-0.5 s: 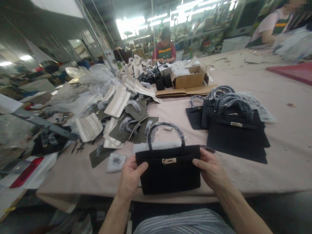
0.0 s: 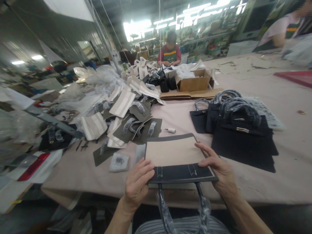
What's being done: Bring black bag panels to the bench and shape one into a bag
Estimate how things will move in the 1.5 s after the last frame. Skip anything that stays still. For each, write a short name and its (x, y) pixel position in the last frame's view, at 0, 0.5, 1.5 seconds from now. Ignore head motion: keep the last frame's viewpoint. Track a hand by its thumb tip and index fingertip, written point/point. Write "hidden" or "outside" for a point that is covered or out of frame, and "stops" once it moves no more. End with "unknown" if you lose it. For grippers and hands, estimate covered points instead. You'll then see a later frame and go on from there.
black bag panel with wrapped handle and gold clasp: (176, 158) (176, 168) (173, 176)
left hand: (144, 177)/(157, 171) (147, 163)/(141, 152) (152, 162)/(151, 155)
right hand: (201, 165)/(200, 166) (201, 155)/(199, 151) (190, 167)/(190, 159)

